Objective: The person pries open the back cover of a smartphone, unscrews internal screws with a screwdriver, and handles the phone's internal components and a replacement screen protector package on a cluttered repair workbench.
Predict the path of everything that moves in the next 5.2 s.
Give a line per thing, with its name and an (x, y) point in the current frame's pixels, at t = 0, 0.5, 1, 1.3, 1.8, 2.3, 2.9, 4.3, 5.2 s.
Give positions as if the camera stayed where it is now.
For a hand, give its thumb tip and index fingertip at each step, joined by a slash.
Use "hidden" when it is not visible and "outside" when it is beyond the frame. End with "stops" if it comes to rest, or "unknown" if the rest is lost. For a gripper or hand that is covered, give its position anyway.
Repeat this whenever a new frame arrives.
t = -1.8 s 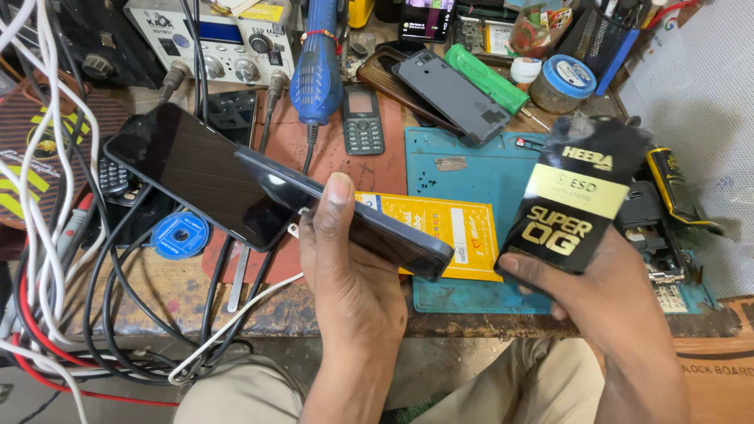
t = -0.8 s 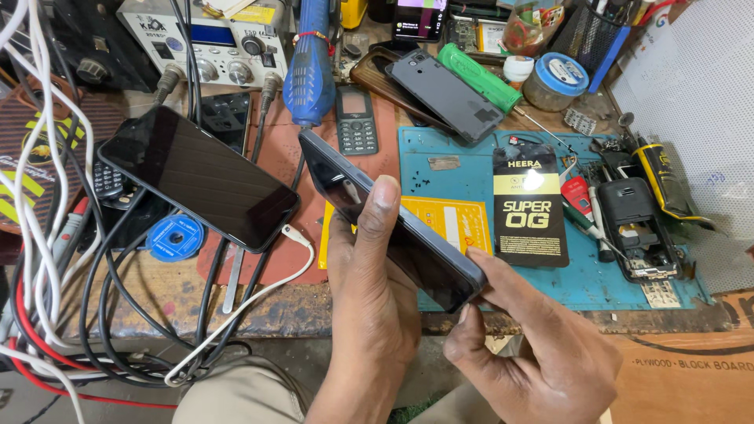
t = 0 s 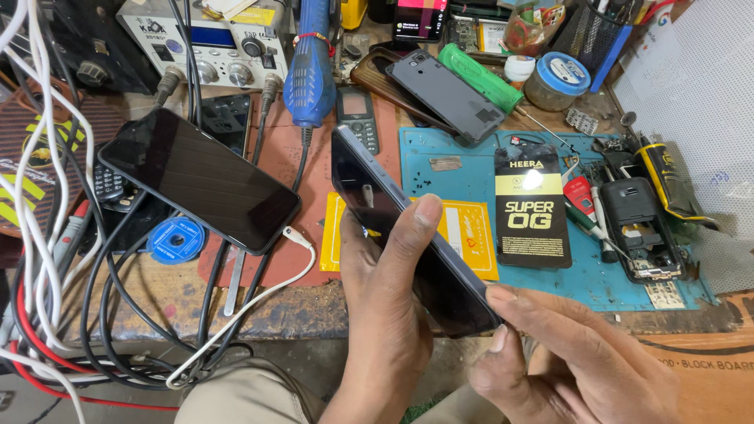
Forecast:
opened blue-edged smartphone: (412, 236) (414, 230) (427, 233) (453, 260) (383, 230) (380, 210) (394, 187) (374, 189) (369, 204)
left hand: (425, 207)/(400, 178) (474, 237)/(415, 162) (493, 254)/(416, 157) (511, 260)/(451, 167) (348, 185)/(408, 194) (329, 192)/(411, 173) (375, 188)/(406, 151) (337, 213)/(378, 139) (339, 193)/(333, 168)
right hand: (481, 341)/(512, 293) (481, 383)/(543, 277) (482, 363)/(575, 236) (496, 297)/(621, 182) (446, 350)/(473, 271) (414, 316)/(419, 262) (448, 268)/(452, 224) (448, 276)/(489, 224) (465, 215)/(476, 193)

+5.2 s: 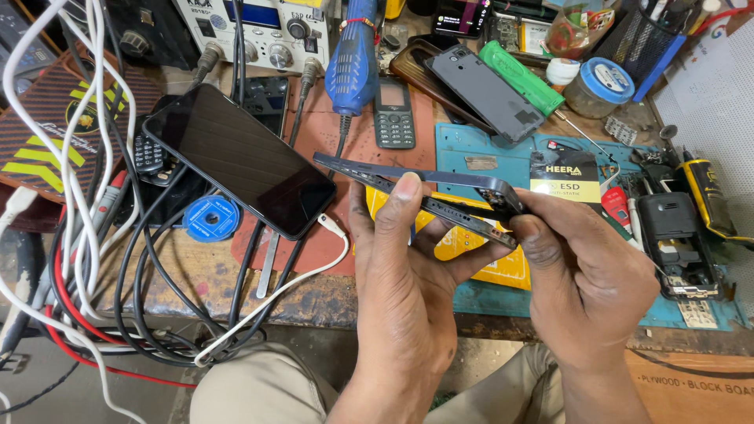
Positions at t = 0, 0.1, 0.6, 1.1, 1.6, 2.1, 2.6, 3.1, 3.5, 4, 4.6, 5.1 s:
opened blue-edged smartphone: (422, 198) (420, 201) (404, 202) (357, 235) (358, 338) (382, 184) (420, 215) (432, 240) (436, 244) (414, 251) (423, 248) (417, 236)
black Super OG screen protector pack: (564, 183) (564, 183) (564, 183) (564, 183) (564, 183) (564, 183) (564, 183) (564, 183) (564, 183) (555, 170) (515, 170) (532, 173)
dark green precision screwdriver: (621, 231) (621, 231) (621, 231) (621, 231) (621, 231) (623, 228) (624, 225) (599, 221) (571, 216) (604, 163) (552, 157) (585, 141)
left hand: (404, 184)/(385, 157) (401, 190)/(386, 164) (399, 206)/(343, 173) (457, 241)/(241, 250) (502, 264)/(222, 263) (438, 243)/(317, 147) (339, 210)/(426, 163) (362, 240)/(439, 196) (404, 255)/(401, 205) (409, 263)/(330, 194) (405, 263)/(360, 204) (401, 236)/(336, 196)
right hand: (520, 217)/(533, 195) (520, 218)/(532, 197) (521, 224)/(530, 203) (481, 238)/(488, 211) (517, 250)/(450, 182) (575, 238)/(589, 198) (617, 229)/(627, 203) (692, 208)/(685, 203) (522, 238)/(545, 228) (546, 197)/(610, 194) (508, 197)/(567, 186) (532, 190)/(590, 172)

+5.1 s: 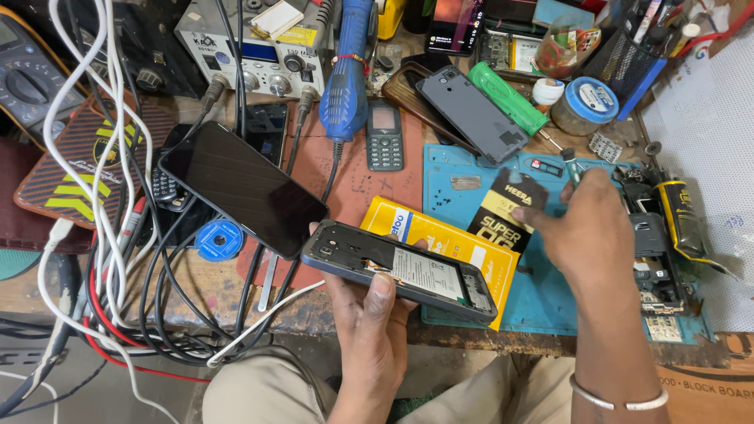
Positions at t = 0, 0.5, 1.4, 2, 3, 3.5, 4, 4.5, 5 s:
opened blue-edged smartphone: (398, 271) (399, 273) (402, 271) (403, 271) (401, 271) (394, 276) (389, 279) (377, 287) (454, 295)
black Super OG screen protector pack: (507, 214) (517, 215) (512, 231) (505, 232) (682, 185) outside (709, 212) stops
yellow Meetoo package: (442, 247) (442, 247) (442, 247) (442, 247) (442, 247) (442, 247) (442, 247) (471, 277) (416, 282)
dark green precision screwdriver: (573, 168) (544, 182) (493, 200) (477, 199) (583, 205) (560, 228) (539, 249) (519, 269) (550, 279)
left hand: (378, 278)/(326, 228) (377, 278)/(343, 231) (381, 280)/(347, 229) (383, 277)/(341, 228) (385, 277)/(334, 227) (372, 284)/(351, 234) (354, 297)/(347, 234) (342, 311)/(349, 245) (460, 340)/(365, 234)
right hand: (520, 214)/(577, 199) (496, 224)/(555, 208) (518, 267)/(495, 214) (517, 269)/(487, 205) (606, 219)/(597, 196) (696, 294)/(727, 274) unknown

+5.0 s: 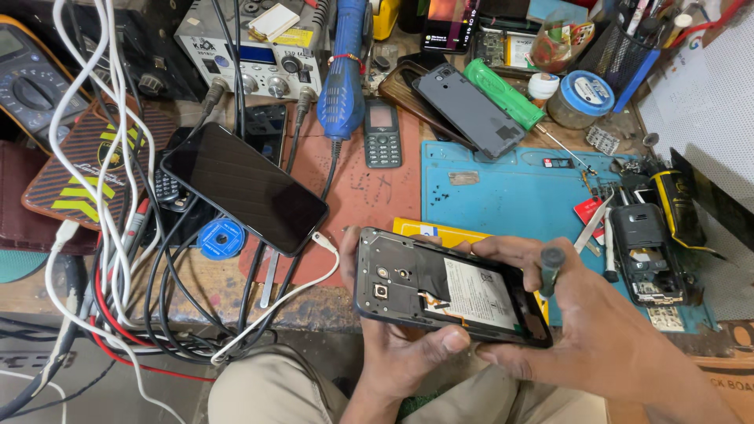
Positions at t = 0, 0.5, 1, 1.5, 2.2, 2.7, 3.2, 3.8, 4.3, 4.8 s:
opened blue-edged smartphone: (450, 290) (479, 272) (491, 269) (493, 271) (493, 271) (493, 274) (492, 272) (488, 270) (488, 264) (488, 264)
dark green precision screwdriver: (549, 271) (545, 256) (541, 264) (483, 208) (469, 218) (459, 202) stops
left hand: (455, 334)/(359, 230) (437, 326)/(393, 200) (455, 326)/(428, 204) (446, 326)/(407, 197) (446, 324)/(408, 202) (445, 325)/(409, 202) (444, 323)/(409, 201) (441, 322)/(406, 200) (439, 317)/(406, 200) (439, 316)/(406, 202)
right hand: (501, 364)/(507, 272) (506, 328)/(519, 236) (514, 255)/(509, 225) (464, 227)/(518, 175) (447, 232)/(500, 194) (443, 228)/(482, 179) (441, 233)/(489, 181) (448, 224)/(491, 179) (451, 223)/(491, 181) (443, 225)/(493, 180)

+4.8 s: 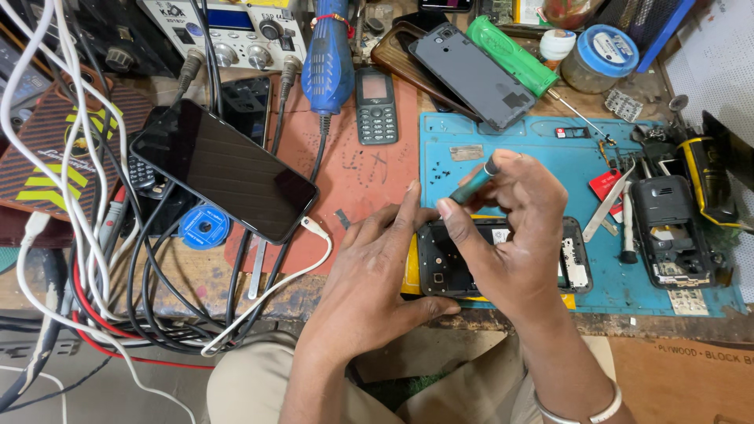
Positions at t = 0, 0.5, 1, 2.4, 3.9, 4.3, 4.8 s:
dark green precision screwdriver: (471, 187) (472, 195) (461, 201) (458, 197) stops
right hand: (450, 213)/(512, 158) (457, 221)/(515, 170) (440, 225)/(481, 174) (447, 218)/(485, 163) (444, 218)/(484, 170) (449, 216)/(489, 167) (445, 220)/(491, 161)

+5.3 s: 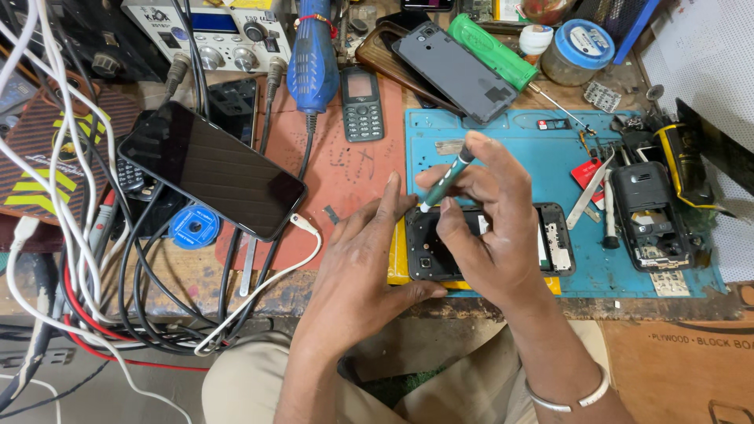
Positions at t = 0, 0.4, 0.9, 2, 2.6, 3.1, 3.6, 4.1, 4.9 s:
dark green precision screwdriver: (445, 183) (473, 189) (445, 218) (430, 214) (427, 211) (443, 197) (440, 207) (442, 203) (463, 223)
right hand: (430, 208)/(471, 144) (456, 219)/(521, 154) (433, 243)/(480, 185) (421, 235)/(454, 175) (419, 241)/(446, 175) (429, 224)/(463, 153) (430, 231)/(455, 166) (435, 228)/(463, 155) (452, 250)/(500, 179)

